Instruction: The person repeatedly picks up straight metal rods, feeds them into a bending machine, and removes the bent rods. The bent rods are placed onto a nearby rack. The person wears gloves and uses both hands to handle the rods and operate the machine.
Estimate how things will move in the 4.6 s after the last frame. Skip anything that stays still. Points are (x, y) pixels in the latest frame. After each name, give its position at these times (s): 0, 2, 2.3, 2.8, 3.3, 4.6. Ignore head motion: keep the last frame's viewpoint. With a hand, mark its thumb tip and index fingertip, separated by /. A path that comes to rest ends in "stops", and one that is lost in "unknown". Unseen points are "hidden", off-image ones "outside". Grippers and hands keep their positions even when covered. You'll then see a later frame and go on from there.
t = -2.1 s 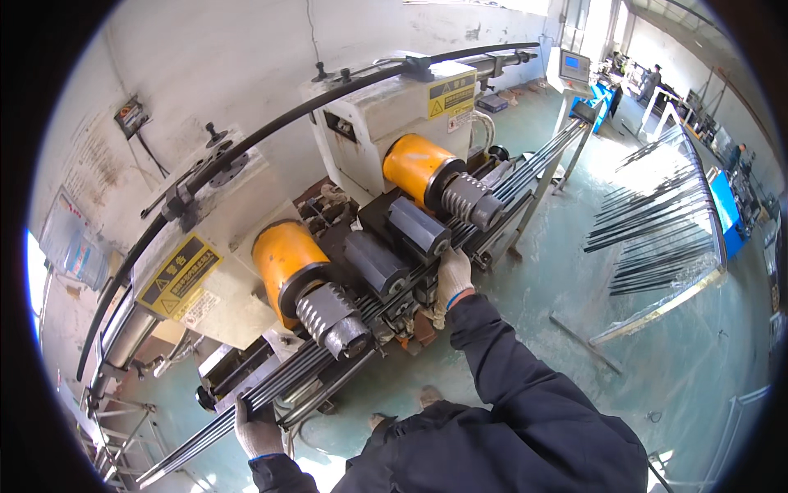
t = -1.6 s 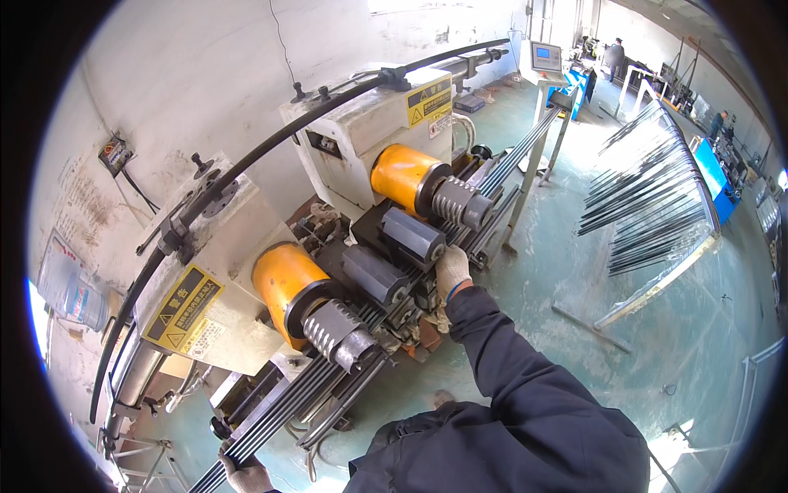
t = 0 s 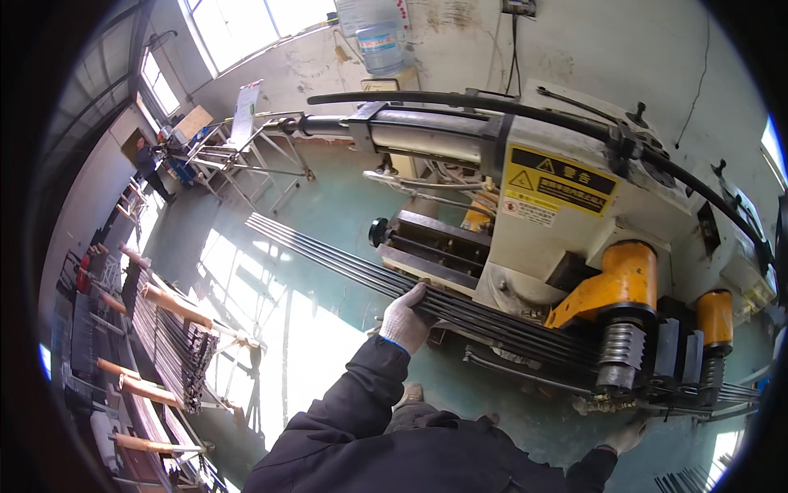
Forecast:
bundle of dark metal rods: (616, 367) (556, 410) (579, 394) (597, 363) (620, 344) (605, 318)
left hand: (417, 284)/(432, 281) (401, 322)/(411, 326) (460, 333)/(464, 335) (466, 344)/(466, 345) (417, 299)/(425, 288) unknown
right hand: (637, 414)/(648, 410) (548, 424)/(552, 418) (574, 411)/(570, 415) (579, 436)/(575, 441) (678, 378)/(669, 369) (690, 338)/(687, 332)

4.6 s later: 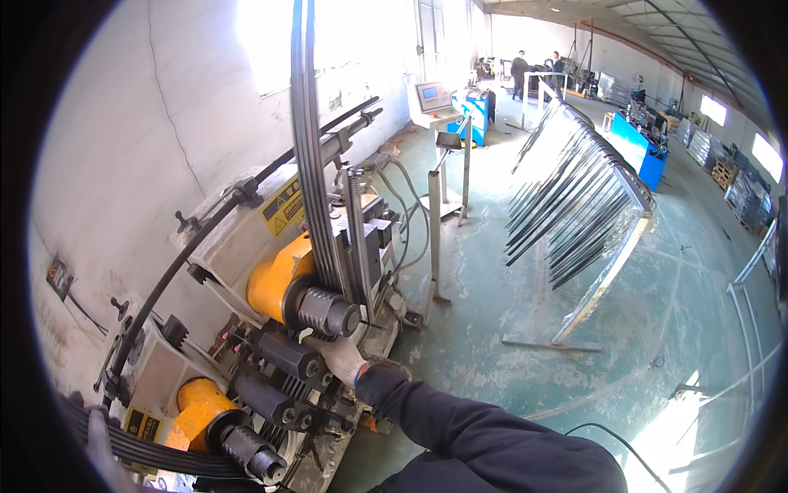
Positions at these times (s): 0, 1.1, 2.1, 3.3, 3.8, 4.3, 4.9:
bundle of dark metal rods: (295, 407) (293, 391) (299, 399) (309, 423) (380, 424) (637, 258) (643, 206)
right hand: (309, 340)/(307, 336) (307, 340)/(306, 331) (308, 344)/(306, 339) (316, 366)/(313, 355) (394, 365)/(387, 362) (649, 247)/(650, 251) (636, 186)/(634, 182)

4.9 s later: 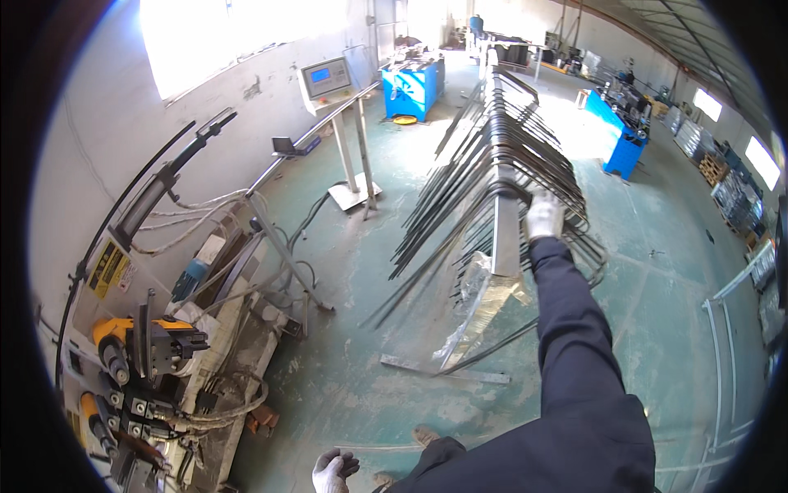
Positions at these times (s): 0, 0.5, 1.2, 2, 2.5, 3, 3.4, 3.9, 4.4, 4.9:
left hand: (338, 463)/(337, 455) outside outside unknown
right hand: (539, 202)/(541, 193) (454, 440)/(454, 433) outside unknown

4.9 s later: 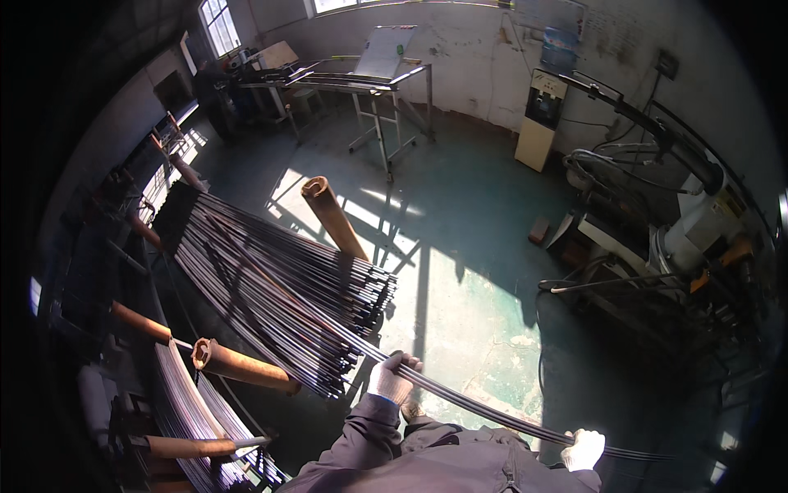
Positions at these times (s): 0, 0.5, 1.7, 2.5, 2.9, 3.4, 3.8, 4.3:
bundle of dark metal rods: (400, 370) (646, 382) (735, 285) (732, 291) (733, 289) (734, 290) (731, 293) (736, 298)
left hand: (401, 355)/(402, 355) (586, 313)/(590, 306) (692, 219)/(693, 221) (691, 230)/(693, 233) (693, 224)/(691, 227) (698, 229)/(698, 230) (695, 231)/(691, 233) (687, 236)/(689, 236)
right hand: (570, 439)/(577, 442) (680, 414)/(681, 406) (750, 306)/(749, 305) (742, 305)/(741, 301) (744, 309)/(743, 303) (743, 306)/(741, 301) (740, 304)/(738, 301) (731, 345)/(728, 346)

